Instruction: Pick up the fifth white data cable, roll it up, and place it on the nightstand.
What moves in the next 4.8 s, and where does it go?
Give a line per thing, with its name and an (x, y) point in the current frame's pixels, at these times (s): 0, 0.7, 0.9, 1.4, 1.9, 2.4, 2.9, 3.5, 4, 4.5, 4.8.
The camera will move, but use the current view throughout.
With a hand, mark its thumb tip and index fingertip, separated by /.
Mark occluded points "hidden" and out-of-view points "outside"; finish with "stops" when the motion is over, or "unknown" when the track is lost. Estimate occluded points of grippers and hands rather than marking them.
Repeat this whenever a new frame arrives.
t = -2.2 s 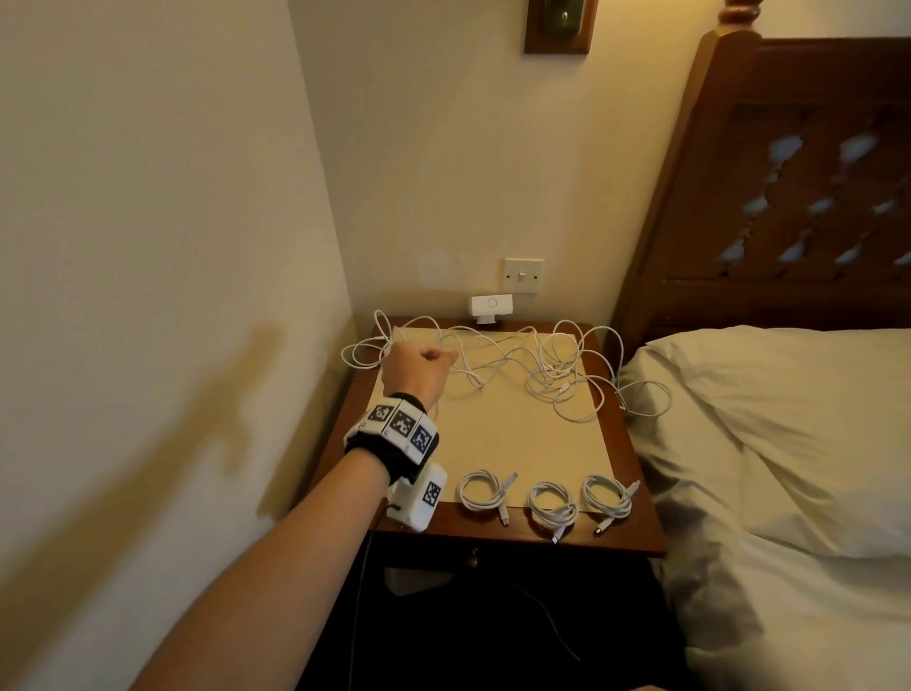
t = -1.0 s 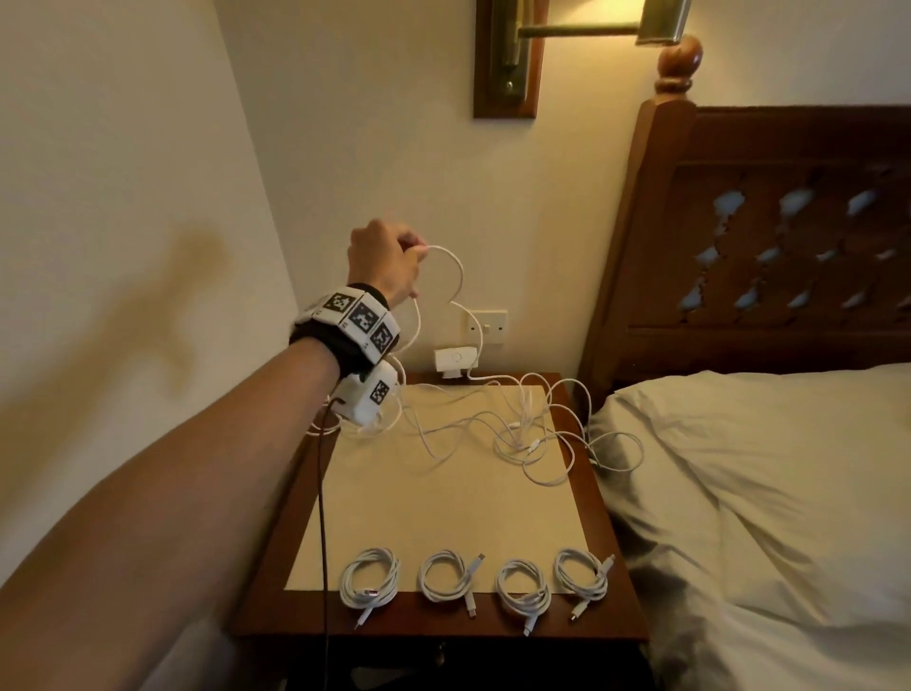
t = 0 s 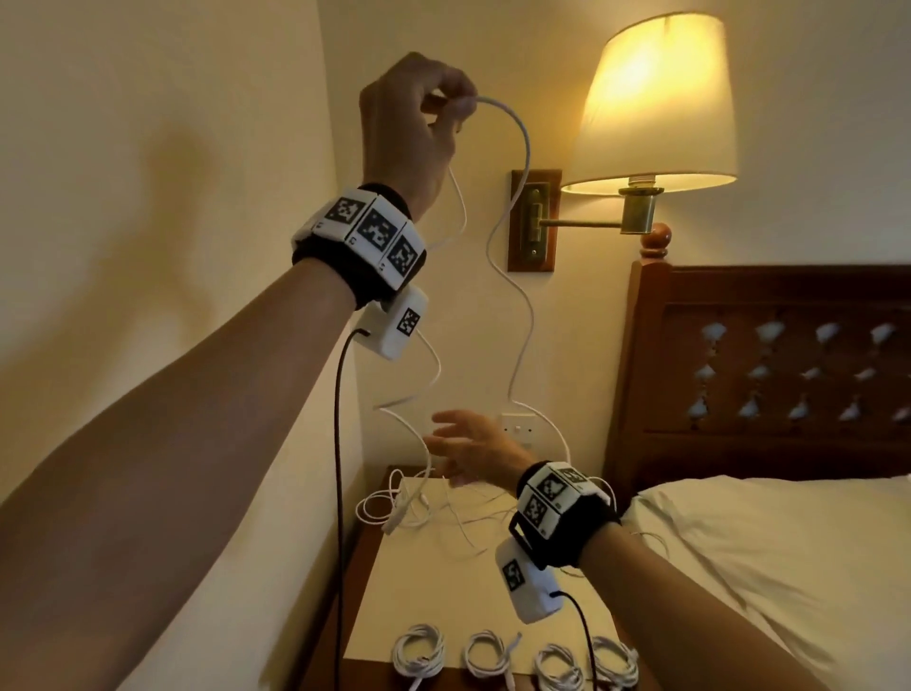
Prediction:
white data cable: (487, 101) (508, 230) (521, 280) (529, 248) (488, 302) (481, 282) (503, 375) (395, 308) (511, 280) (416, 409) (452, 428)
left hand: (465, 104)/(468, 97) (484, 239)/(486, 244) (479, 312)/(496, 324) (517, 282)/(557, 277) (427, 280)/(448, 302) (452, 267)/(455, 304) (465, 325)/(449, 305) (352, 275)/(359, 298) (473, 282)/(500, 281) (296, 363)/(304, 374) (364, 361)/(359, 411)
right hand: (424, 439)/(431, 427) (542, 269)/(541, 265) (549, 293)/(547, 290) (586, 258)/(562, 294) (555, 297)/(529, 337) (514, 251)/(527, 319) (558, 317)/(571, 375) (634, 399)/(656, 451) (592, 404)/(577, 390) (531, 403)/(527, 462) (479, 394)/(480, 452)

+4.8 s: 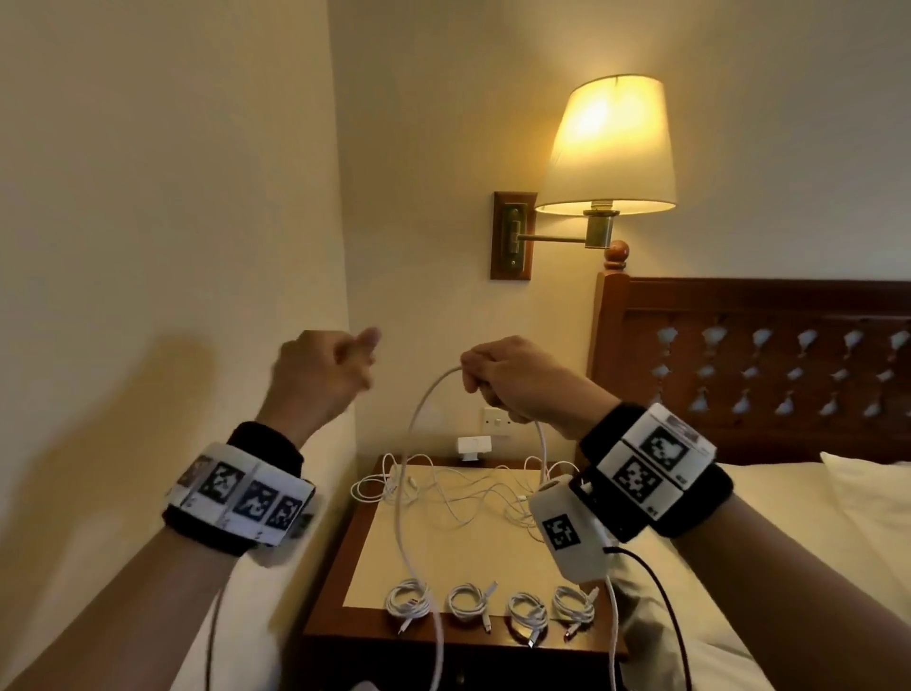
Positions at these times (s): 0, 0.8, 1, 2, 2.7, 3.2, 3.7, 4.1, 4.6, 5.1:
white data cable: (444, 375) (486, 385) (403, 383) (498, 399) (466, 347) (503, 371) (567, 371) (550, 376) (555, 349) (592, 397)
left hand: (381, 329)/(374, 370) (482, 389)/(484, 394) (361, 383)/(365, 393) (463, 377)/(464, 361) (440, 342)/(442, 360) (453, 408)/(458, 422) (555, 344)/(543, 380) (533, 330)/(522, 365) (503, 371)/(506, 394) (603, 443)/(567, 474)
right hand: (464, 352)/(463, 390) (493, 360)/(494, 397) (550, 381)/(564, 418) (526, 361)/(539, 394) (564, 347)/(573, 376) (614, 323)/(608, 335) (567, 343)/(544, 370) (566, 346)/(547, 371) (591, 319)/(584, 324) (571, 332)/(555, 354)

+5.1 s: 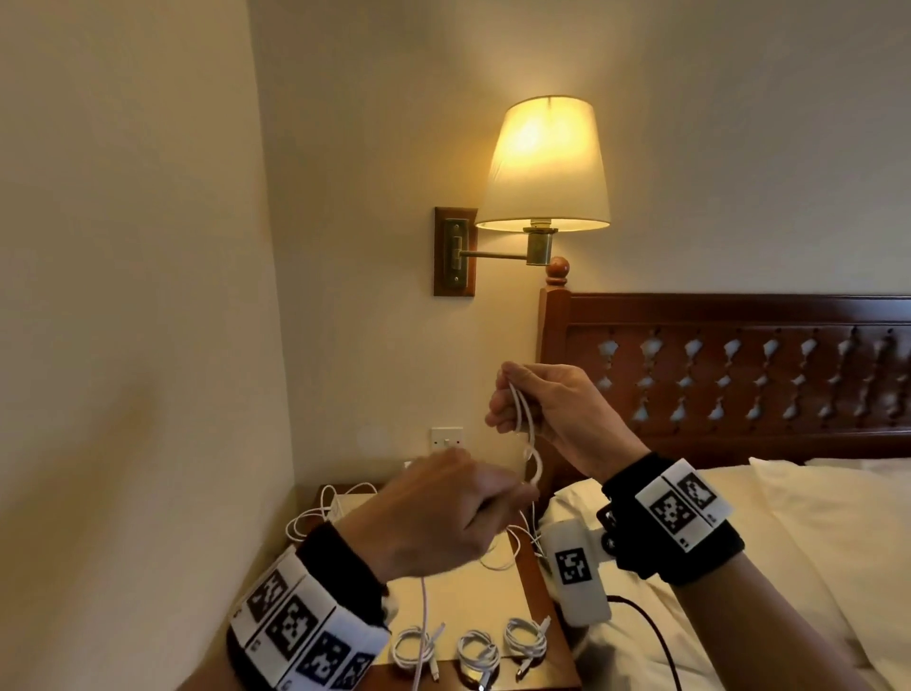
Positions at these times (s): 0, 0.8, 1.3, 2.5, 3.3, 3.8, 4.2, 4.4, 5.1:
white data cable: (528, 435) (485, 414) (518, 387) (479, 421) (514, 390) (504, 411) (485, 414) (481, 414) (486, 405)
left hand: (540, 488)/(503, 526) (475, 364)/(465, 402) (431, 463)/(429, 499) (467, 371)/(484, 412) (479, 513)/(458, 553) (495, 379)/(486, 402) (477, 359)/(467, 391) (462, 373)/(456, 415) (509, 424)/(486, 454)
right hand: (506, 362)/(491, 386) (507, 368)/(482, 392) (548, 346)/(537, 358) (500, 374)/(483, 394) (530, 345)/(516, 362) (495, 361)/(474, 397) (501, 365)/(475, 392) (511, 366)/(491, 384) (488, 372)/(469, 404)

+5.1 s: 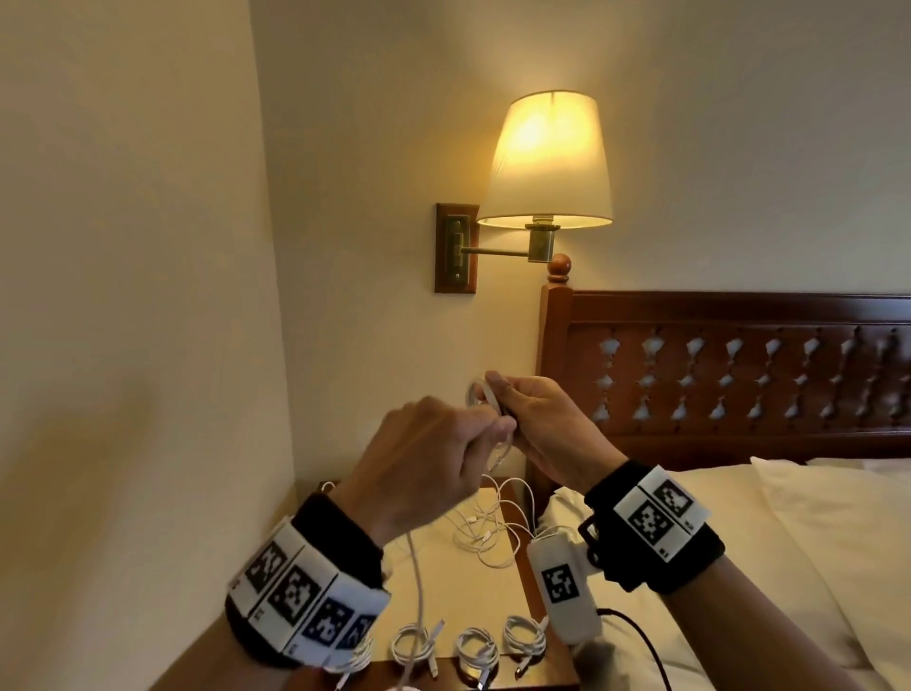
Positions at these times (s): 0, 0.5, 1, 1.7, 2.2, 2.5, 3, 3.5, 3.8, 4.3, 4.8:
white data cable: (487, 402) (479, 415) (513, 380) (488, 415) (481, 396) (479, 399) (466, 418) (467, 407) stops
left hand: (510, 421)/(486, 451) (475, 362)/(452, 401) (432, 446)/(423, 481) (495, 378)/(467, 370) (467, 351)/(473, 395) (463, 350)/(473, 399) (454, 375)/(456, 422) (455, 363)/(452, 414) (457, 360)/(459, 407) (438, 355)/(453, 399) (445, 360)/(452, 413)
right hand: (489, 369)/(469, 401) (496, 366)/(464, 395) (542, 341)/(522, 350) (488, 367)/(458, 397) (495, 347)/(477, 368) (488, 350)/(465, 370) (496, 383)/(489, 399) (469, 399)/(480, 402) (469, 401)/(487, 395) (461, 443)/(470, 393) (460, 402)/(479, 376)

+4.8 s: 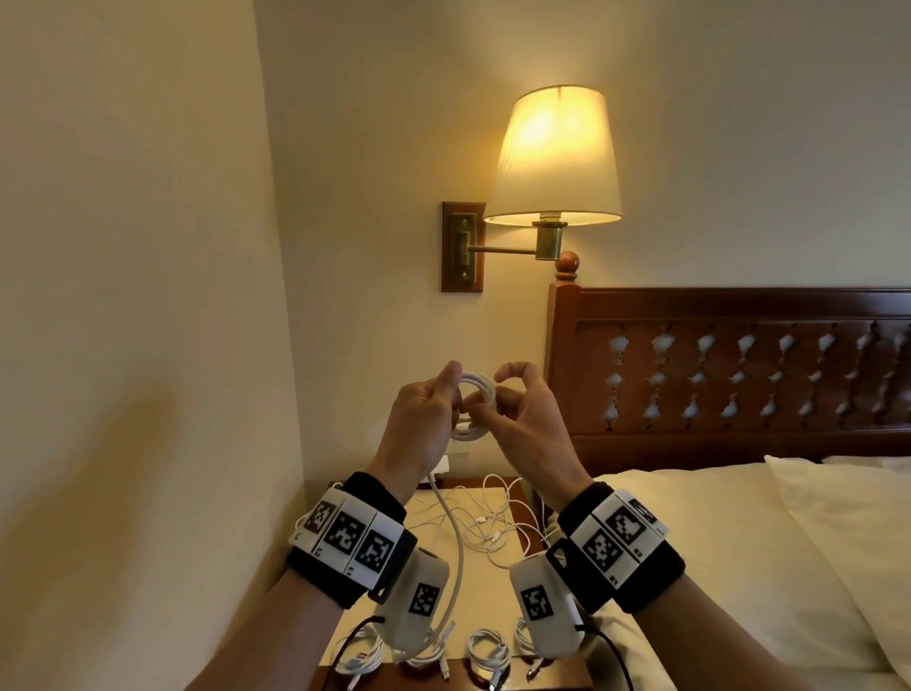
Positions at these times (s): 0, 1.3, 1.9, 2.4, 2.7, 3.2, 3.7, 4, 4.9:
white data cable: (474, 406) (463, 397) (511, 373) (473, 419) (474, 418) (473, 391) (475, 390) (500, 371) (492, 367)
left hand: (454, 360)/(462, 414) (438, 361)/(460, 399) (402, 452)/(400, 480) (470, 378)/(460, 399) (447, 377)/(435, 405) (420, 392)/(421, 393) (469, 374)/(492, 395) (454, 437)/(470, 433) (490, 493)/(502, 512)
right hand: (469, 403)/(488, 376) (488, 377)/(458, 396) (547, 346)/(524, 356) (491, 381)/(464, 405) (506, 373)/(487, 405) (509, 357)/(494, 377) (502, 357)/(482, 384) (534, 340)/(515, 359) (521, 321)/(498, 352)

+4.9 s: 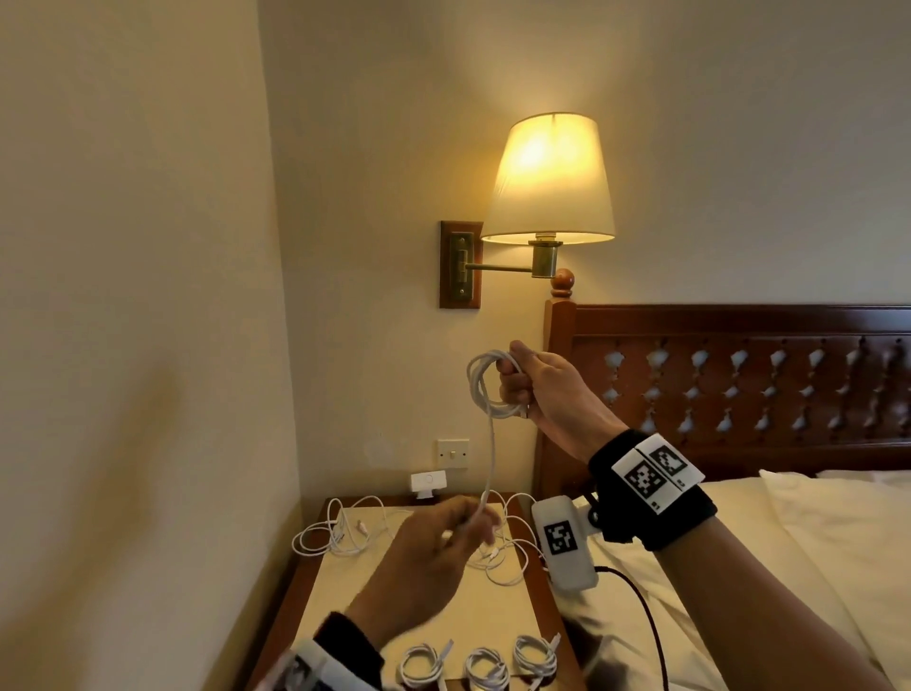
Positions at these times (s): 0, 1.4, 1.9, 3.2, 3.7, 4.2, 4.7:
white data cable: (491, 385) (466, 389) (474, 381) (488, 405) (493, 396) (485, 391) (479, 393)
left hand: (490, 509)/(502, 528) (444, 354)/(450, 382) (442, 350)/(452, 378) (453, 372)/(468, 398) (472, 363)/(480, 393) (465, 357)/(476, 388) (460, 359)/(467, 390)
right hand: (518, 340)/(497, 370) (474, 459)/(461, 444) (546, 394)/(526, 397) (505, 415)/(492, 410) (488, 382)/(498, 359) (509, 356)/(506, 347) (542, 360)/(532, 357)

